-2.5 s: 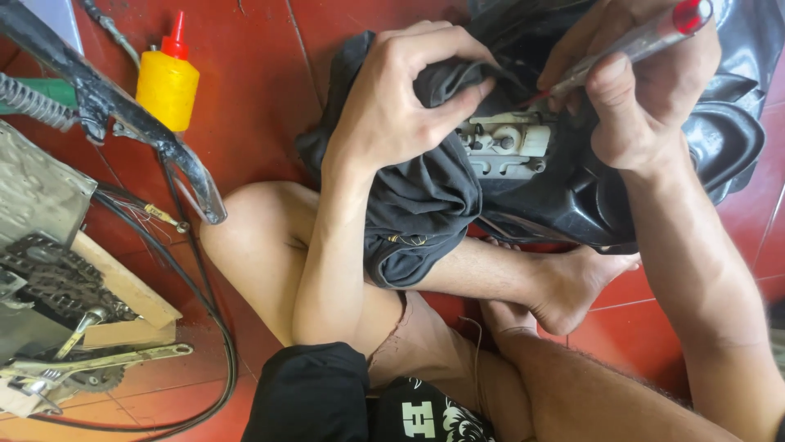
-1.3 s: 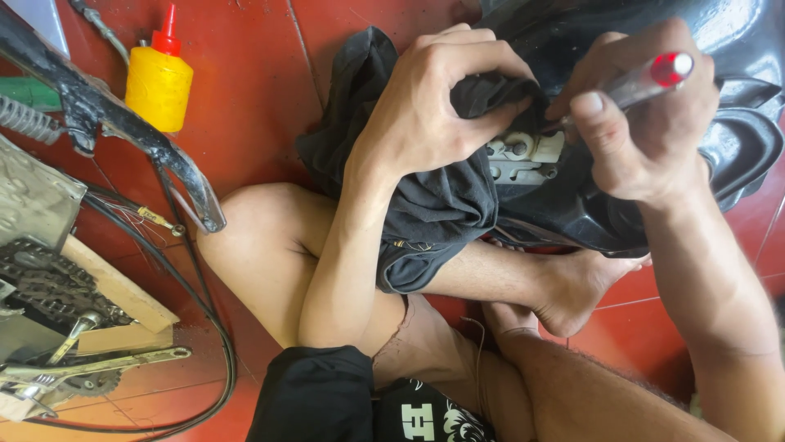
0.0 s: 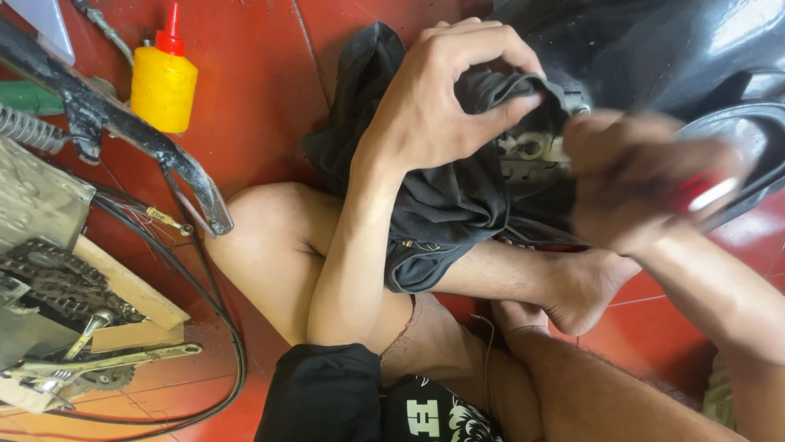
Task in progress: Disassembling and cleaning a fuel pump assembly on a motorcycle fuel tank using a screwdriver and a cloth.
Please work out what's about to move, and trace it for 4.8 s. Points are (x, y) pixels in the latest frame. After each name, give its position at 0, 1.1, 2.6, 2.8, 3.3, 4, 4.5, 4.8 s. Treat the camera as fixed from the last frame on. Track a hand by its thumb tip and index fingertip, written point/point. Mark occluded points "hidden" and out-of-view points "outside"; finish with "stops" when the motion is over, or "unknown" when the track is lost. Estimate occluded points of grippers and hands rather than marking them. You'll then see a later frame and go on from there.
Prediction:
clear-handled screwdriver with red cap: (681, 187) hidden (685, 95) (679, 90) (712, 119) (683, 278) (585, 274) (589, 262)
dark grey cloth: (435, 190) (440, 189) (443, 207) (451, 210) (448, 209) (399, 195) (407, 205) (402, 199)
left hand: (530, 106)/(529, 82) (527, 110)/(525, 75) (488, 108)/(486, 82) (520, 105)/(528, 75) (544, 109)/(536, 85) (522, 232)/(515, 202) (556, 263)/(567, 238) (545, 247)/(561, 224)
right hand: (660, 186)/(649, 175) outside/(553, 49) outside/(745, 51) outside outside/(764, 107) (747, 340)/(736, 287) (567, 281)/(614, 234) (583, 268)/(586, 234)

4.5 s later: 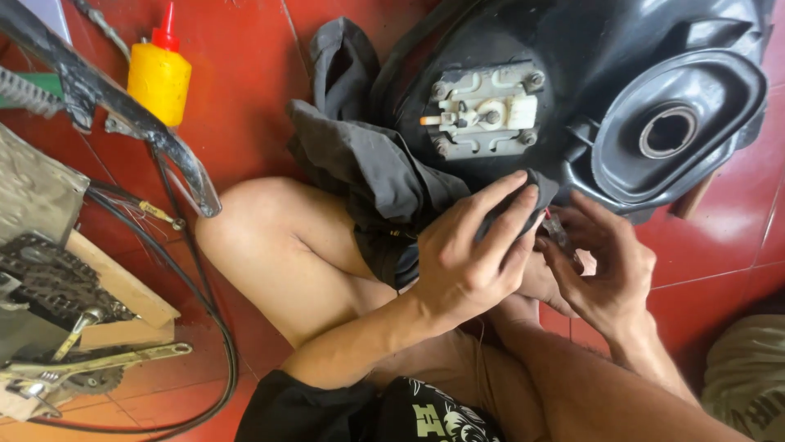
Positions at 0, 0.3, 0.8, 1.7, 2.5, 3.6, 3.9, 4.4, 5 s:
clear-handled screwdriver with red cap: (559, 237) (561, 222) (537, 218) (530, 217) (561, 220) (603, 203) (600, 203) (575, 218) (614, 206)
dark grey cloth: (380, 169) (377, 167) (370, 162) (363, 168) (371, 166) (376, 165) stops
left hand: (525, 217)/(530, 186) (516, 206)/(526, 176) (510, 188)/(513, 153) (512, 193)/(519, 156) (514, 201)/(521, 157) (538, 227)/(514, 170) (532, 231)/(512, 175) (526, 226)/(513, 177) (528, 220)/(522, 177)
right hand: (545, 248)/(582, 195) (556, 230)/(555, 194) (532, 208)/(533, 182) (517, 215)/(531, 201) (544, 215)/(549, 188) (587, 195)/(630, 191) (582, 177)/(633, 175) (560, 190)/(604, 200) (607, 174)/(650, 181)

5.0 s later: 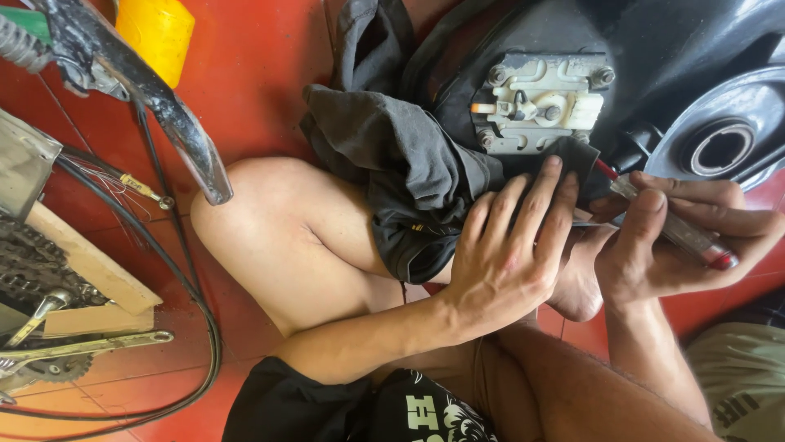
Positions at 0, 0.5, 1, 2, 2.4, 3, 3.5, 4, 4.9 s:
clear-handled screwdriver with red cap: (665, 219) (641, 223) (600, 229) (595, 212) (631, 206) (601, 231) (634, 190) (658, 187) (643, 199)
left hand: (560, 223)/(566, 177) (562, 229)/(560, 179) (548, 234)/(543, 184) (557, 220)/(538, 180) (552, 224)/(549, 173) (559, 226)/(544, 179) (558, 215)/(545, 162) (559, 211)/(548, 170) (567, 215)/(554, 164)
right hand: (663, 184)/(710, 197) (627, 183)/(669, 202) (575, 202)/(625, 216) (577, 211)/(591, 215) (597, 184)/(664, 194) (575, 198)/(625, 226) (629, 174)/(647, 175) (641, 179)/(616, 176) (634, 191)/(618, 201)

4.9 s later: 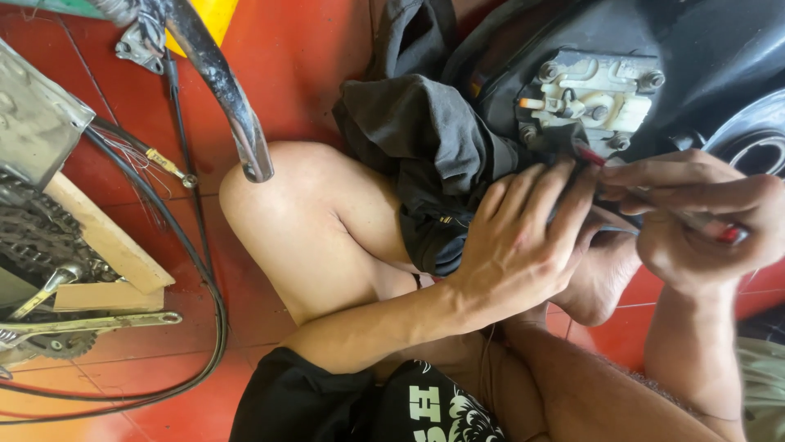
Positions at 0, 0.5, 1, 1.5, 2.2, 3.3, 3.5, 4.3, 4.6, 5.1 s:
clear-handled screwdriver with red cap: (669, 206) (720, 182) (694, 186) (682, 187) (682, 180) (698, 197) (675, 212) (565, 177) (556, 197) (636, 225)
dark grey cloth: (427, 141) (421, 145) (426, 140) (429, 141) (425, 142) (424, 140) (421, 142) (425, 143) (420, 151) (441, 132)
left hand: (595, 217)/(590, 165) (594, 232)/(600, 169) (600, 231)/(603, 171) (597, 230)/(604, 174) (592, 221)/(605, 164) (595, 229)/(607, 175) (591, 233)/(600, 182) (557, 240)/(578, 180) (554, 231)/(582, 173) (600, 209)/(632, 175)
right hand: (659, 198)/(644, 207) (726, 181)/(717, 185) (666, 172)/(717, 163) (670, 168)/(705, 173) (658, 164)/(713, 165) (683, 169)/(763, 191) (663, 191)/(717, 206) (554, 226)/(564, 238) (536, 236)/(548, 236) (620, 197)/(643, 226)

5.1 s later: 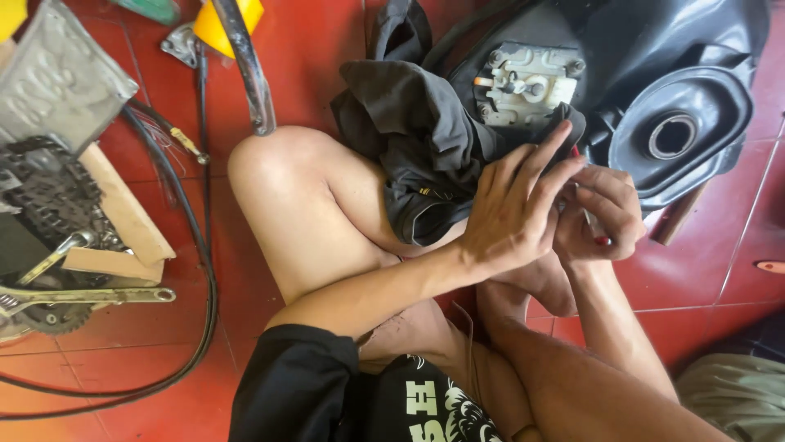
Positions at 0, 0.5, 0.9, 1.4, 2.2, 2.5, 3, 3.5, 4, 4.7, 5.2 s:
clear-handled screwdriver with red cap: (587, 203) (619, 99) outside outside outside outside outside outside outside (628, 196) (582, 203)
dark grey cloth: (420, 125) (431, 111) (439, 100) (494, 124) (489, 107) (490, 102) (486, 111) (485, 117) (485, 116) (444, 56) (443, 74)
left hand: (560, 194)/(577, 154) (551, 145)/(569, 88) (565, 93)/(576, 66) (594, 33)/(607, 17) (594, 48)/(606, 26) (597, 46)/(614, 17) (597, 55)/(613, 29) (600, 52)/(620, 21) (598, 48)/(616, 20) (559, 134)/(578, 125) (568, 153)/(598, 99)
right hand: (574, 181)/(591, 200) (590, 79)/(617, 72) (607, 0)/outside outside outside outside outside outside outside (592, 201)/(588, 176) (558, 194)/(569, 186)

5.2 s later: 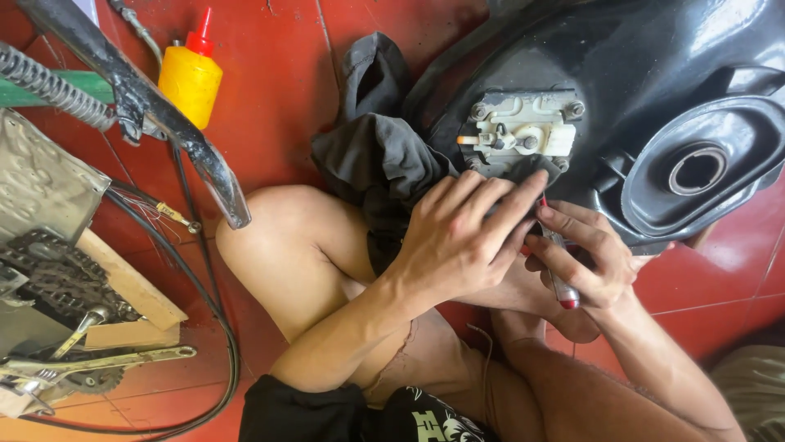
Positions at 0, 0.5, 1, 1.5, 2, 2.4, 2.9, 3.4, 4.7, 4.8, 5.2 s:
clear-handled screwdriver with red cap: (556, 258) (553, 267) (532, 266) (592, 254) (551, 265) (526, 244) (529, 244) (526, 251) (543, 257) (559, 251) (632, 223)
dark grey cloth: (378, 157) (380, 157) (383, 159) (378, 164) (380, 164) (383, 166) (381, 168) (378, 170) (426, 227) stops
left hand: (524, 219)/(543, 170) (521, 235)/(551, 184) (510, 228)/(547, 189) (508, 219)/(536, 186) (522, 233)/(528, 209) (538, 204)/(545, 159) (542, 206)/(545, 156) (540, 206)/(541, 164) (511, 167)/(518, 90) (510, 180)/(517, 88) (502, 177)/(512, 78)
right hand: (531, 245)/(538, 241) (528, 239)/(537, 232) (518, 235)/(517, 232) (572, 210)/(577, 206) (534, 258)/(547, 218) (510, 259)/(537, 220) (508, 257)/(541, 222) (503, 267)/(546, 207) (541, 223)/(534, 210) (546, 217)/(546, 205) (593, 201)/(593, 184)

